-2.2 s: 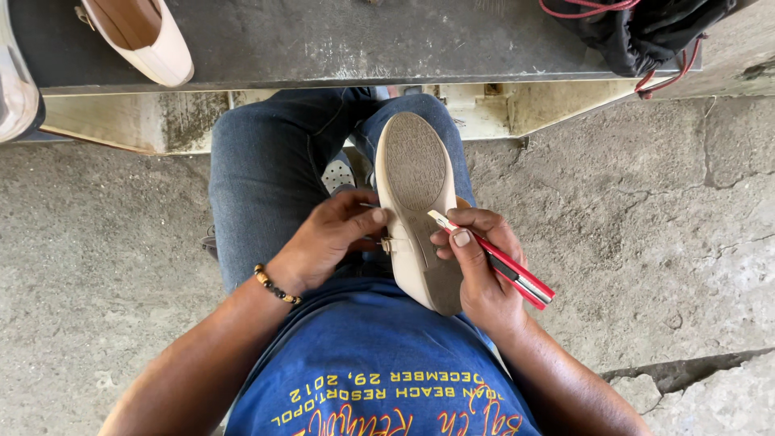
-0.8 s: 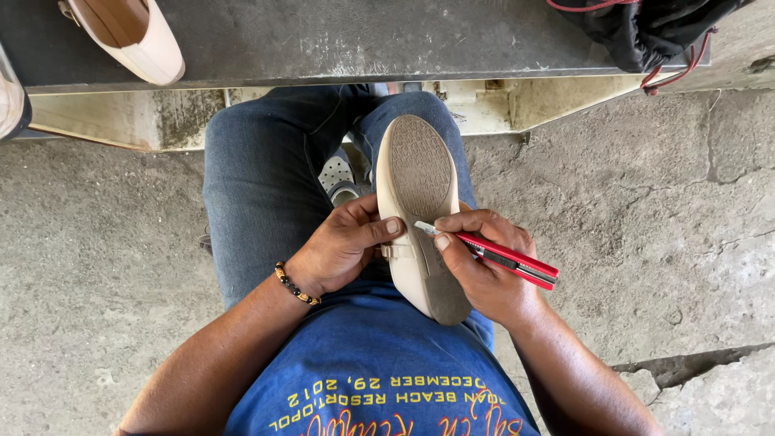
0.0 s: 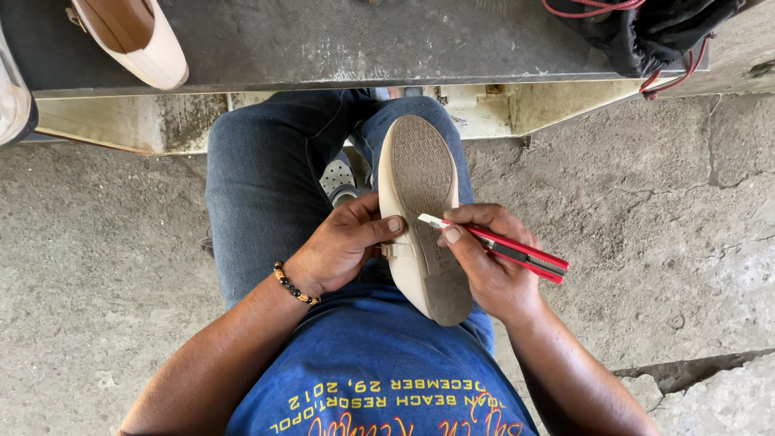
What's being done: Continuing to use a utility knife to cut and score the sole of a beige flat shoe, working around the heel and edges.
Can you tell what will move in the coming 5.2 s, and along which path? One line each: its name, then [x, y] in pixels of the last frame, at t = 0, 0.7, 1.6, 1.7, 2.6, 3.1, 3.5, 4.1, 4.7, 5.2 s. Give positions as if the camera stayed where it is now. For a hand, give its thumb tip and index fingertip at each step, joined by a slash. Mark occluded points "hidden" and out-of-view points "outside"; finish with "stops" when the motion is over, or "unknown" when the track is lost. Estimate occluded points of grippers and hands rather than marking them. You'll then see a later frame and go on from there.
red utility knife: [496, 246] [485, 235] [499, 245] [498, 240] [490, 249] [496, 262] [501, 251] [484, 235] [505, 247] [506, 245]
left hand: [406, 223]/[413, 208] [406, 222]/[413, 207] [406, 224]/[413, 207] [406, 221]/[412, 206] [405, 223]/[412, 208] [398, 205]/[387, 172] [396, 212]/[397, 185] [397, 212]/[398, 189] [396, 208]/[397, 187] [404, 205]/[406, 194]
right hand: [449, 225]/[449, 213] [437, 213]/[437, 205] [449, 224]/[448, 214] [448, 220]/[447, 209] [441, 232]/[443, 222] [455, 238]/[452, 225] [451, 232]/[452, 218] [436, 211]/[436, 201] [459, 225]/[453, 217] [462, 224]/[459, 212]

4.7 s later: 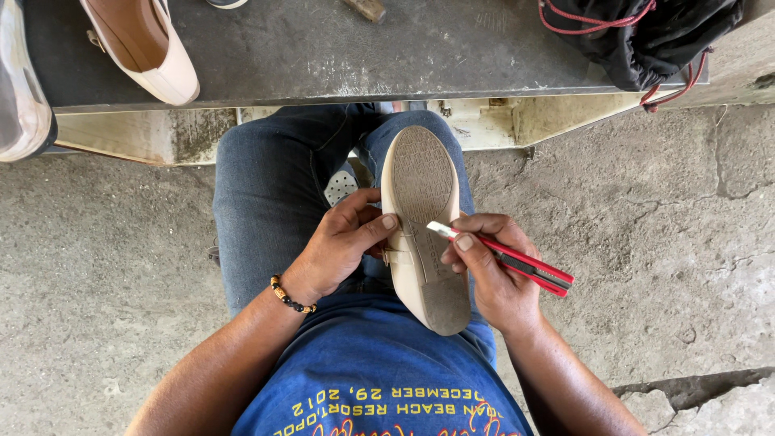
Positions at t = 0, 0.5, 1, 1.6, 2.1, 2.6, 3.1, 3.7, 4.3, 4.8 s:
red utility knife: [504, 257] [504, 255] [513, 246] [509, 235] [508, 246] [511, 253] [513, 260] [518, 270] [526, 281] [533, 291]
left hand: [397, 218]/[399, 198] [405, 216]/[407, 205] [422, 241]/[425, 223] [425, 242]/[426, 226] [424, 242]/[423, 228] stops
right hand: [458, 235]/[453, 228] [462, 235]/[458, 222] [467, 220]/[469, 210] [469, 209]/[469, 203] [469, 217]/[467, 211] [469, 225]/[467, 217] [469, 235]/[467, 227] [476, 247]/[470, 239] [478, 264]/[474, 257] [482, 280]/[478, 271]

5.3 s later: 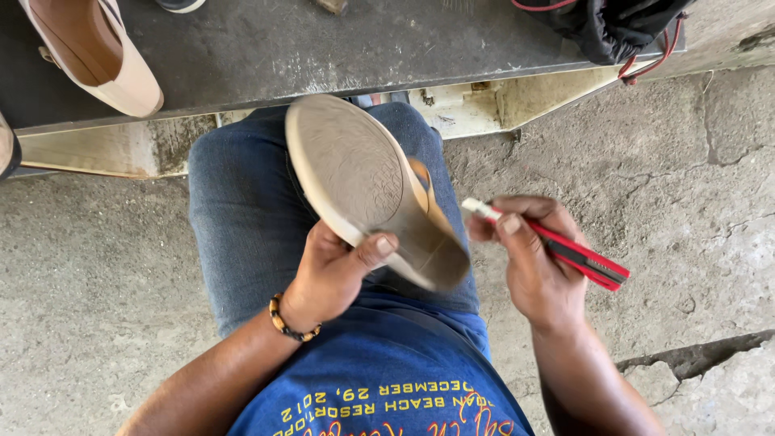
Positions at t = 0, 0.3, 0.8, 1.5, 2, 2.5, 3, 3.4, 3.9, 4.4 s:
beige flat shoe: [371, 194] [432, 304] [404, 196] [401, 216] stops
red utility knife: [549, 242] [485, 214] [501, 185] [471, 205] [459, 202] [466, 213] [473, 225] [478, 233] [480, 244] [484, 262]
left hand: [387, 240]/[393, 224] [403, 257]/[415, 248] [385, 203]/[382, 178] [384, 209]/[389, 196] [381, 211]/[386, 202] stops
right hand: [504, 217]/[490, 206] [447, 187]/[445, 176] [461, 157]/[450, 150] [422, 188]/[426, 177] [412, 182]/[415, 176] [418, 195]/[418, 189] [424, 208]/[423, 200] [427, 217]/[429, 209] [433, 224]/[433, 216] [438, 241]/[437, 234]

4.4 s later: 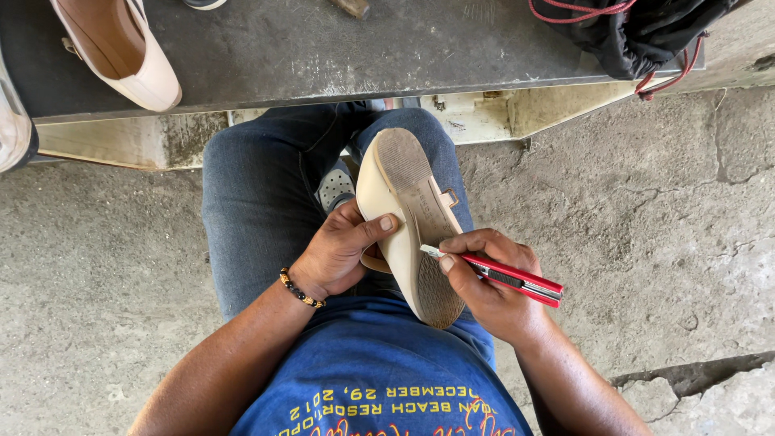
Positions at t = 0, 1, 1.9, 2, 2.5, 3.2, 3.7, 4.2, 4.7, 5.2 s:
red utility knife: [495, 274] [505, 258] [488, 263] [490, 263] [493, 271] [492, 274] [492, 276] [502, 266] [499, 265] [487, 266]
left hand: [397, 221]/[399, 213] [394, 217]/[395, 209] [396, 216]/[397, 208] [396, 217]/[397, 208] [396, 218]/[396, 209] [393, 217]/[394, 211] [392, 218]/[395, 211] [389, 219]/[393, 209] [421, 243]/[407, 207] [399, 246]/[399, 208]
right hand: [450, 251]/[449, 243] [458, 232]/[461, 224] [442, 241]/[442, 232] [445, 242]/[445, 233] [447, 246]/[445, 239] [446, 253]/[446, 247] [447, 258]/[449, 251] [452, 248]/[450, 243] [451, 247]/[449, 239] [442, 248]/[442, 237]

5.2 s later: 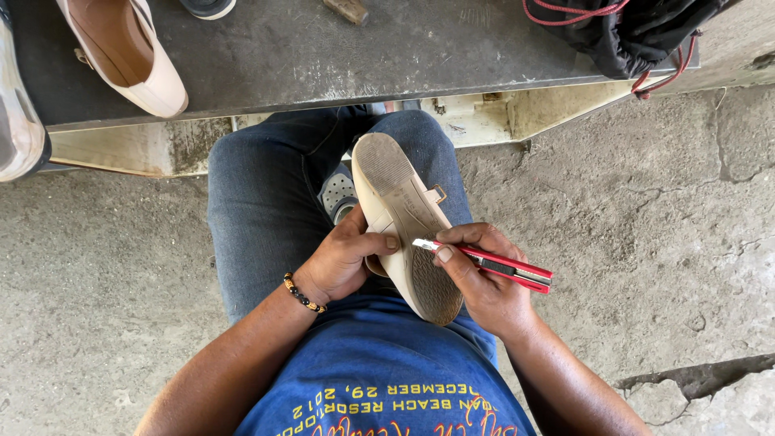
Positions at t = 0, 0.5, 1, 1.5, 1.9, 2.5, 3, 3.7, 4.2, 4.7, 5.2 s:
red utility knife: [486, 262] [485, 260] [490, 259] [489, 250] [493, 249] [484, 251] [473, 250] [473, 254] [499, 261] [486, 251] [486, 251]
left hand: [400, 245]/[399, 208] [414, 251]/[408, 203] [403, 238]/[403, 213] [401, 234]/[400, 223] [420, 246]/[402, 213] [394, 234]/[392, 211] [394, 245]/[397, 217] [396, 247]/[398, 216] [402, 246]/[400, 218] [410, 239]/[394, 221] [393, 244]/[392, 218]
right hand: [441, 245]/[441, 234] [441, 242]/[441, 232] [445, 241]/[446, 234] [443, 241]/[439, 233] [450, 234]/[447, 225] [437, 238]/[438, 228] [430, 232]/[433, 222] [429, 242]/[428, 233] [443, 247]/[443, 239] [444, 231]/[442, 221] [442, 232]/[439, 224]

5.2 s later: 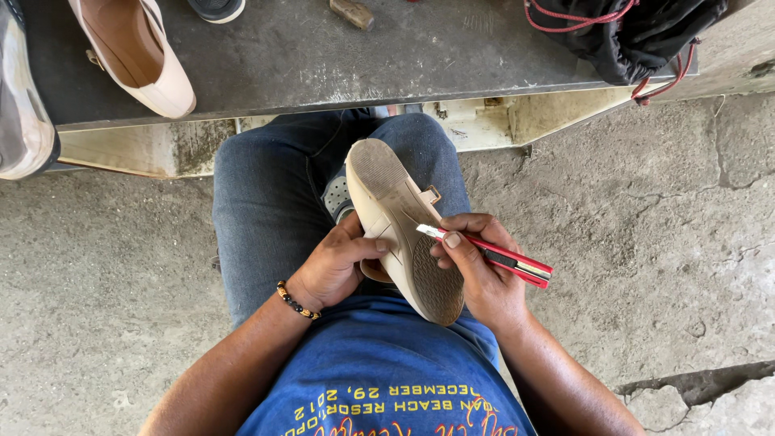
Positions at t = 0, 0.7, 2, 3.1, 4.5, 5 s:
beige flat shoe: [404, 230] [404, 232] [392, 237] stops
red utility knife: [488, 252] [489, 255] [507, 240] [482, 264] [497, 243] [485, 251]
left hand: [396, 245]/[395, 219] [389, 242]/[395, 226] [381, 273]/[393, 235] [393, 250]/[400, 223] [392, 250]/[397, 221] [395, 246]/[402, 213]
right hand: [445, 233]/[442, 225] [444, 238]/[440, 228] [491, 235]/[470, 228] [434, 253]/[433, 243] [466, 232]/[447, 236] [463, 227]/[436, 237]

